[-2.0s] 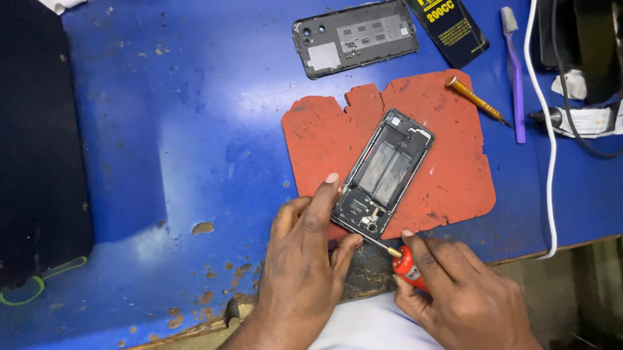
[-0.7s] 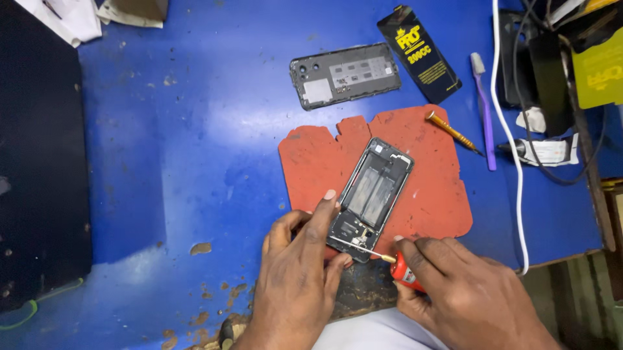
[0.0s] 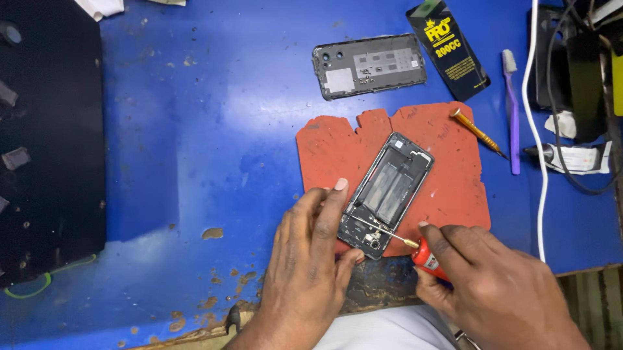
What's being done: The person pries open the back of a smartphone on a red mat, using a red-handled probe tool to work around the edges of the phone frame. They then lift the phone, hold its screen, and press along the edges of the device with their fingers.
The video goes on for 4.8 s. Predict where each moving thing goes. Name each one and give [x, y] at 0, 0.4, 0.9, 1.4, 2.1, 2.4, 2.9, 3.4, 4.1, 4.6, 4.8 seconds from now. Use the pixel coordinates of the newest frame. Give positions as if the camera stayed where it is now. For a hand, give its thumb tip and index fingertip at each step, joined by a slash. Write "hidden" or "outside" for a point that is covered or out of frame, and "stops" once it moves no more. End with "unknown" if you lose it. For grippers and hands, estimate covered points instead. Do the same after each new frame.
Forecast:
open smartphone body: [386, 196] [386, 195] [386, 194] [385, 194] [384, 194] [383, 193] [388, 194] [375, 207] [369, 216] stops
red-handled probe tool: [428, 259] [424, 265] [429, 261] [423, 269] [420, 271] [420, 269] [471, 214] [455, 207] [463, 221] [448, 232] [439, 237]
left hand: [360, 255]/[339, 184] [359, 256]/[339, 183] [361, 257]/[338, 184] [360, 258]/[337, 185] [360, 259]/[338, 183] [360, 259]/[339, 183] [386, 260]/[369, 191] [356, 270]/[333, 204] [351, 272]/[343, 235] stops
right hand: [420, 274]/[431, 228] [423, 275]/[427, 232] [423, 281]/[430, 231] [421, 281]/[426, 236] [422, 285]/[425, 239] [420, 284]/[423, 238] [451, 231]/[469, 186] [439, 218]/[455, 179] [441, 235]/[466, 193] [436, 247]/[454, 207] [427, 249]/[442, 208]

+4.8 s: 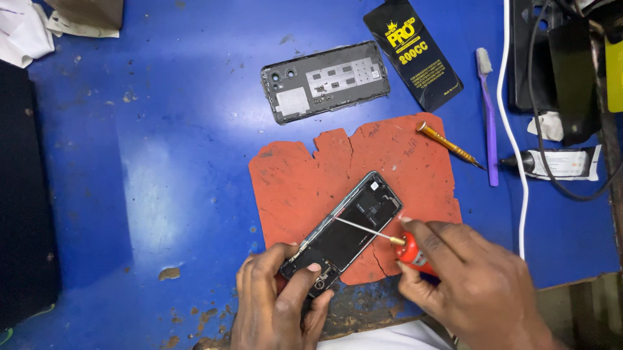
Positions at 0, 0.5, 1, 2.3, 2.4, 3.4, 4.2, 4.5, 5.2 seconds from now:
red-handled probe tool: [415, 255] [427, 241] [414, 252] [403, 262] [400, 264] [443, 229] [441, 238] [441, 238] [453, 252]
left hand: [328, 293]/[311, 261] [326, 293]/[307, 258] [327, 293]/[306, 257] [327, 291]/[308, 259] [327, 291]/[309, 259] [329, 291]/[290, 259] [328, 292]/[288, 259] [327, 293]/[291, 260] [326, 292]/[286, 262]
right hand: [404, 266]/[416, 224] [407, 252]/[428, 211] [400, 263]/[413, 220] [396, 274]/[404, 232] [392, 275]/[399, 231] [429, 240]/[444, 200] [418, 253]/[444, 209] [417, 254]/[445, 208] [436, 265]/[455, 223]

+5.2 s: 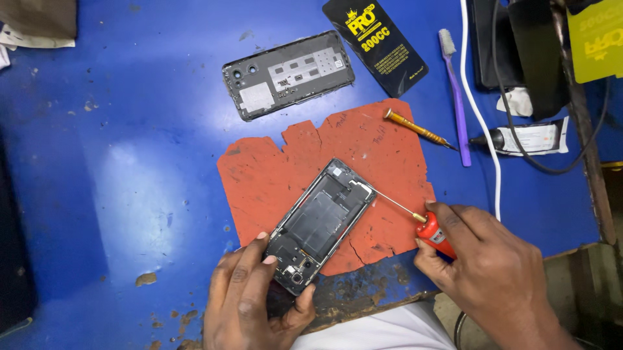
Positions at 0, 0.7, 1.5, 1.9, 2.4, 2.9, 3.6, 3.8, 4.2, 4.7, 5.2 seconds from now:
red-handled probe tool: [435, 234] [446, 244] [444, 248] [442, 250] [418, 222] [415, 221] [415, 213] [418, 211] [430, 194] [433, 191] [425, 198]
left hand: [310, 284]/[266, 257] [311, 284]/[260, 258] [312, 285]/[260, 256] [309, 284]/[261, 257] [309, 283]/[277, 254] [313, 282]/[282, 256] [317, 282]/[288, 255] stops
right hand: [420, 249]/[435, 206] [429, 255]/[445, 213] [431, 255]/[443, 216] [427, 256]/[437, 216] [400, 236]/[420, 193] [398, 233]/[419, 193] [397, 230]/[419, 187] [400, 226]/[419, 183] [419, 215]/[430, 167] [421, 214]/[434, 168] [414, 218]/[423, 173]

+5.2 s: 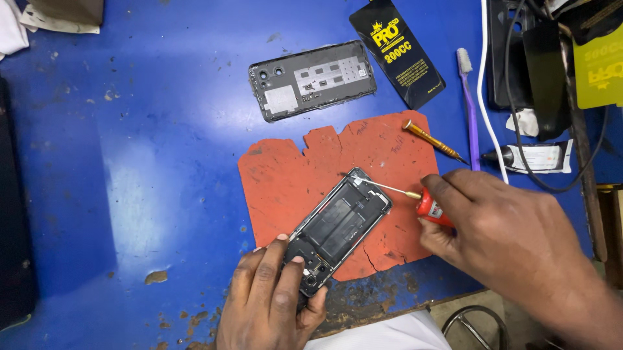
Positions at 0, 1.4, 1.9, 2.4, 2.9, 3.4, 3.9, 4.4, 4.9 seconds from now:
red-handled probe tool: [433, 209] [449, 255] [433, 259] [431, 269] [418, 285] [405, 294] [402, 302] [391, 303] [378, 305]
left hand: [322, 286]/[294, 256] [317, 289]/[288, 259] [316, 292]/[296, 241] [319, 289]/[294, 246] [328, 285]/[290, 243] [328, 294]/[296, 244] [326, 293]/[296, 244] [325, 293]/[292, 254] [328, 293]/[288, 245]
right hand: [421, 228]/[432, 184] [429, 270]/[447, 223] [416, 269]/[426, 225] [418, 283]/[420, 237] [416, 297]/[406, 253] [408, 303]/[401, 262] [400, 317]/[399, 270] [389, 317]/[389, 267] [376, 319]/[378, 268]

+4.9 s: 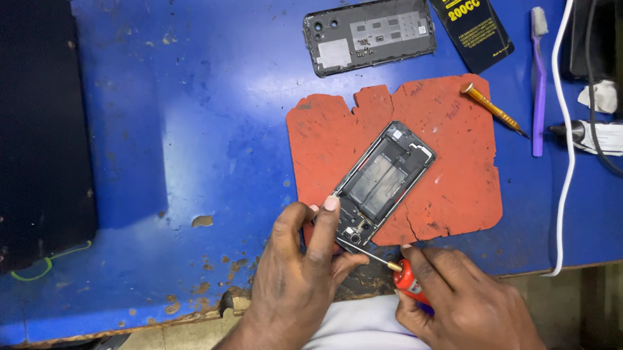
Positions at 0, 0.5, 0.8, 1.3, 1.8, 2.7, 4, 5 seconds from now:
open smartphone body: [379, 187] [376, 187] [378, 188] [381, 184] [381, 186] [376, 187] [376, 187] [353, 218]
red-handled probe tool: [410, 282] [394, 283] [398, 287] [400, 283] [398, 286] [419, 287] [499, 244] [504, 208]
left hand: [363, 261]/[331, 204] [358, 257]/[324, 203] [353, 258]/[326, 205] [358, 259]/[330, 204] [358, 260]/[330, 206] [334, 275]/[336, 265] [234, 223]/[221, 208] [327, 257]/[330, 188]
right hand: [406, 296]/[412, 245] [388, 300]/[402, 251] [391, 302]/[404, 249] [390, 300]/[404, 239] [388, 303]/[400, 243] [419, 308]/[407, 247] [476, 259]/[483, 206] [511, 211]/[498, 175]

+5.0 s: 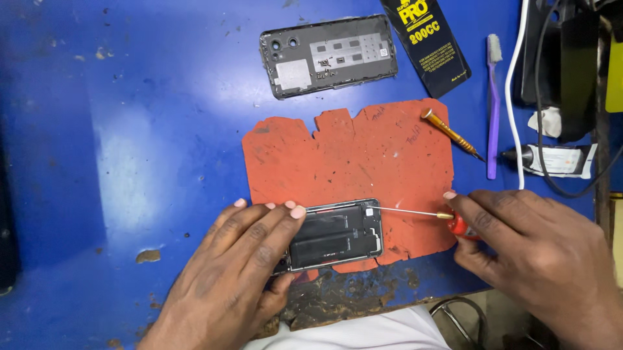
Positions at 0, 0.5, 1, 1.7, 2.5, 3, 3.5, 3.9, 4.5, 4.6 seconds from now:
red-handled probe tool: [462, 227] [468, 220] [448, 218] [438, 219] [458, 217] [431, 219] [410, 219] [396, 221] [377, 220] [374, 220]
left hand: [291, 279]/[292, 210] [293, 283]/[291, 207] [294, 285]/[288, 208] [286, 287]/[276, 217] [285, 286]/[270, 215] [286, 287]/[273, 216] [289, 286]/[275, 218] [282, 287]/[263, 223] stops
right hand: [468, 229]/[457, 194] [480, 221]/[458, 186] [457, 228]/[447, 194] [443, 235]/[431, 191] [464, 225]/[449, 192] [436, 238]/[424, 193] [405, 247]/[403, 194] [393, 246]/[391, 194] [382, 246]/[371, 193] [379, 244]/[369, 194]

